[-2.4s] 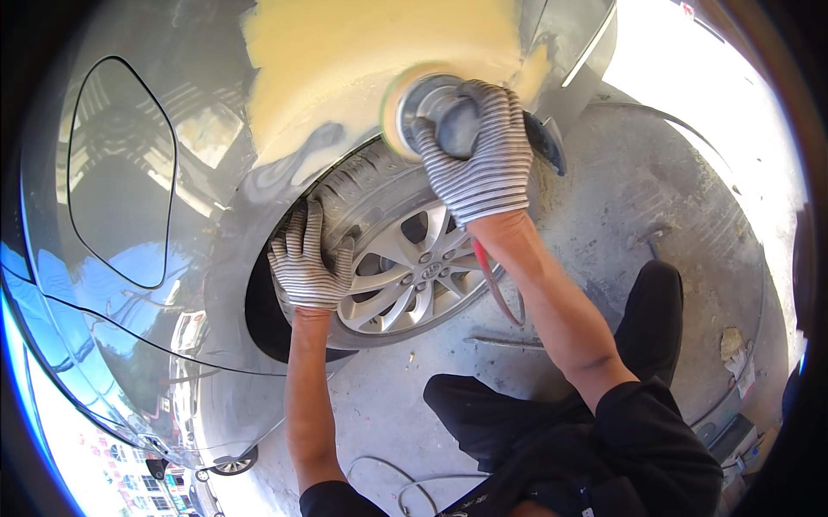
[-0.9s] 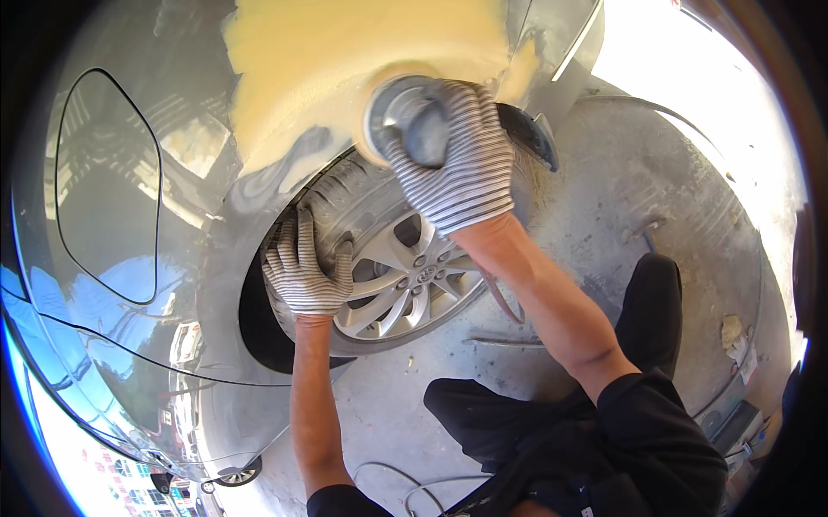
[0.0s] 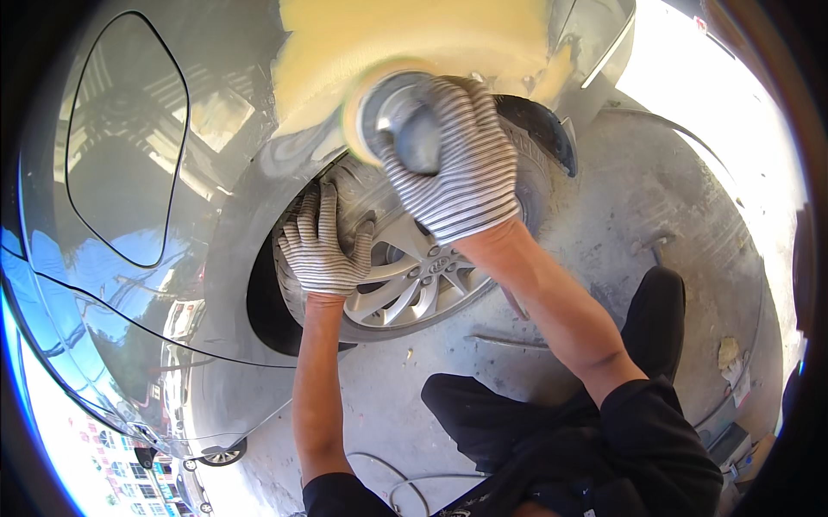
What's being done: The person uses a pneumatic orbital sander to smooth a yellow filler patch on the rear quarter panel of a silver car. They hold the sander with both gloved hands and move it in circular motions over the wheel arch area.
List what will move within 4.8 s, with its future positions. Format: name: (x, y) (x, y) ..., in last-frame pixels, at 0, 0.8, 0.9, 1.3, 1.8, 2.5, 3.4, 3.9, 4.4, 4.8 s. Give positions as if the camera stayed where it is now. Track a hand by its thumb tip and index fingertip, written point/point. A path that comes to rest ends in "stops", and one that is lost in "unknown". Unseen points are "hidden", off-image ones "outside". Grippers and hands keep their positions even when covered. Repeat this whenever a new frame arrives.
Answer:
pneumatic orbital sander with red air hose: (401, 124) (371, 140) (318, 173) (304, 180) (302, 183) (312, 175) (307, 181) stops
left hand: (366, 223)/(327, 183) (376, 224)/(336, 181) (365, 239)/(332, 198) (372, 237)/(329, 202) (371, 232)/(326, 200) (376, 234)/(330, 200) (367, 236)/(327, 202) (376, 237)/(330, 200) stops
right hand: (392, 139)/(423, 93) (357, 163)/(385, 107) (323, 207)/(324, 149) (314, 219)/(299, 161) (311, 222)/(298, 168) (317, 218)/(308, 160) (324, 222)/(306, 162) (314, 220)/(298, 164) (322, 220)/(307, 158) (315, 220)/(303, 158)

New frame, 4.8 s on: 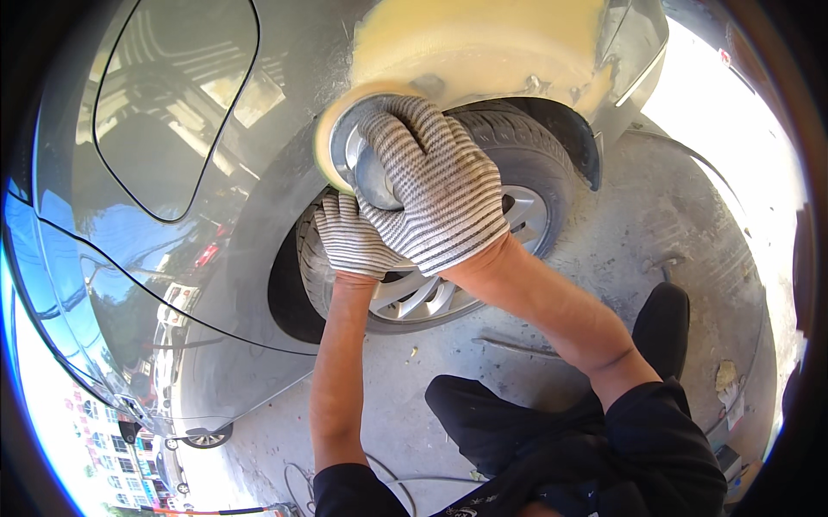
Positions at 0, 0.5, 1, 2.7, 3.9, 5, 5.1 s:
pneumatic orbital sander with red air hose: (366, 147) (383, 149) (392, 138) (401, 125) (454, 112) (464, 106) (488, 110)
left hand: (409, 226)/(366, 185) (406, 223)/(368, 183) (393, 225)/(365, 178) (364, 196)/(345, 163) (396, 212)/(364, 167) stops
right hand: (367, 191)/(372, 125) (383, 189)/(390, 126) (390, 177)/(402, 118) (386, 164)/(424, 98) (432, 142)/(482, 88) (445, 126)/(489, 89) (463, 119)/(510, 87)

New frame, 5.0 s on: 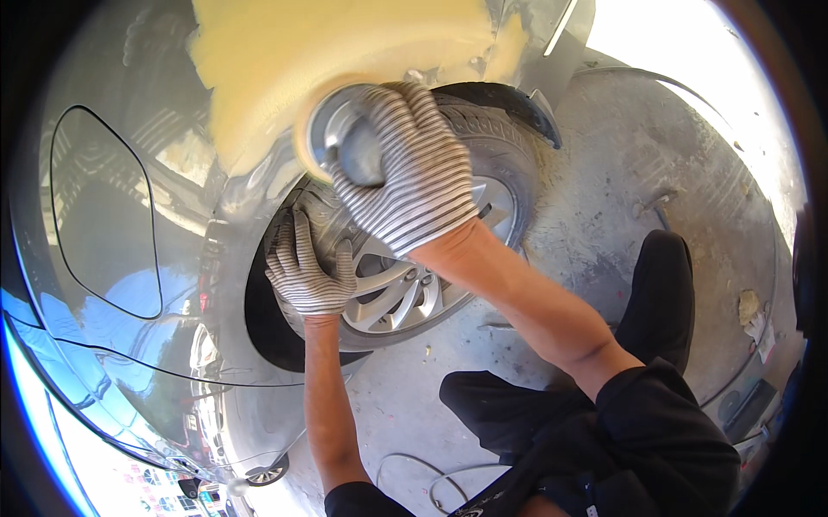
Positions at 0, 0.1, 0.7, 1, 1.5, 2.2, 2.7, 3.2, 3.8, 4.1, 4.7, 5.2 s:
pneumatic orbital sander with red air hose: (349, 134) (378, 126) (351, 139) (363, 128) (514, 113) (562, 129) (578, 97) (590, 110) (581, 113) (577, 116) (567, 114) (497, 99)
left hand: (342, 241)/(297, 213) (341, 243)/(294, 216) (344, 241)/(297, 212) (343, 242)/(296, 214) (342, 240)/(296, 211) (386, 119)/(275, 142) (428, 132)/(357, 118) (457, 132)/(395, 105) (489, 108)/(425, 78) (504, 137)/(467, 88) (379, 151)/(302, 146) (302, 227)/(280, 218)
right hand: (339, 161)/(367, 106) (357, 145)/(392, 91) (345, 156)/(371, 99) (350, 151)/(383, 98) (501, 108)/(535, 86) (559, 123)/(574, 110) (579, 90)/(585, 76) (591, 103)/(595, 93) (580, 109)/(589, 94) (577, 114)/(585, 95) (565, 119)/(577, 92) (491, 121)/(511, 74)

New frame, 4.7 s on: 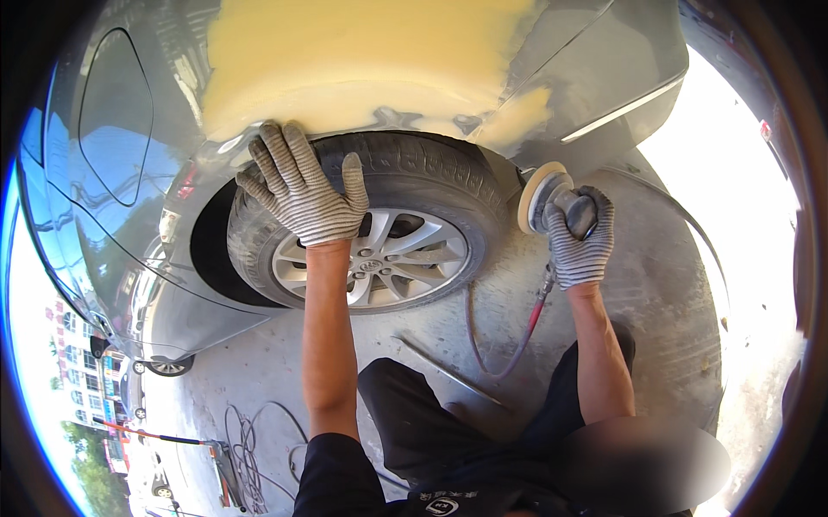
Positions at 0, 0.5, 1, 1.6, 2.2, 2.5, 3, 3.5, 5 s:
pneumatic orbital sander with red air hose: (556, 204) (476, 160) (439, 152) (458, 155) (456, 156) (446, 153) (444, 147) (488, 135) (508, 92)
left hand: (352, 155)/(288, 124) (271, 183)/(261, 165) stops
right hand: (551, 208)/(580, 190) (462, 177)/(500, 144) (428, 172)/(459, 141) (446, 169)/(481, 140) (443, 168)/(482, 140) (431, 166)/(466, 138) (428, 164)/(468, 132) (474, 143)/(514, 115) (493, 99)/(540, 70)

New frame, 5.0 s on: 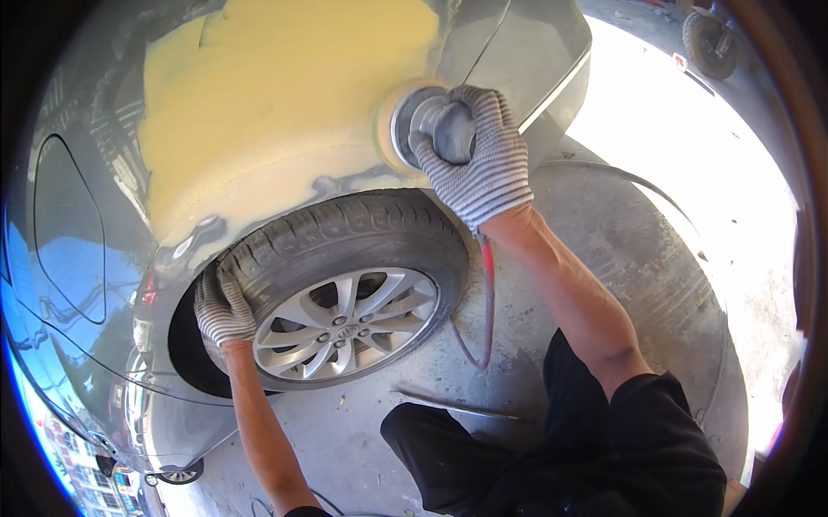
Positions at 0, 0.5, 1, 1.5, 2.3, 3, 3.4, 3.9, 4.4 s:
pneumatic orbital sander with red air hose: (431, 129) (428, 164) (440, 120) (440, 119) (433, 85) (429, 68) (428, 100) (440, 92) (439, 102)
right hand: (418, 141)/(455, 98) (420, 173)/(448, 127) (429, 143)/(456, 100) (431, 136)/(457, 90) (424, 108)/(446, 55) (416, 87)/(435, 35) (417, 116)/(435, 59) (426, 111)/(446, 56) (424, 123)/(449, 71)

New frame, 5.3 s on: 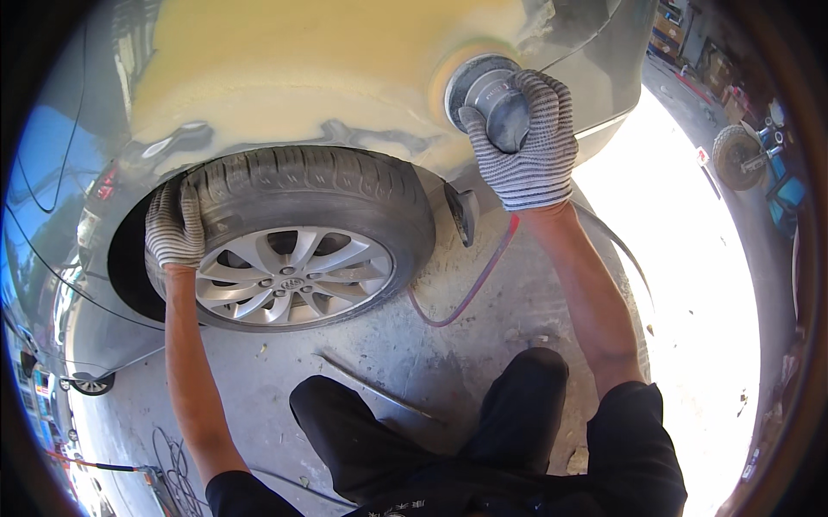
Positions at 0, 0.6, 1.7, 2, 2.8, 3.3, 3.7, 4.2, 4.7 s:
pneumatic orbital sander with red air hose: (489, 103) (473, 89) (472, 5) outside (516, 3) outside (468, 0) (489, 10) outside
left hand: (190, 188)/(182, 175) (191, 188)/(184, 175) (204, 182)/(189, 170) (205, 183)/(189, 168) (211, 182)/(191, 163) (214, 181)/(192, 163) (207, 185)/(186, 167) stops
right hand: (463, 114)/(513, 78) (448, 101)/(499, 60) (444, 14)/outside (439, 8)/outside outside outside (445, 0)/outside (468, 16)/outside (497, 2)/outside

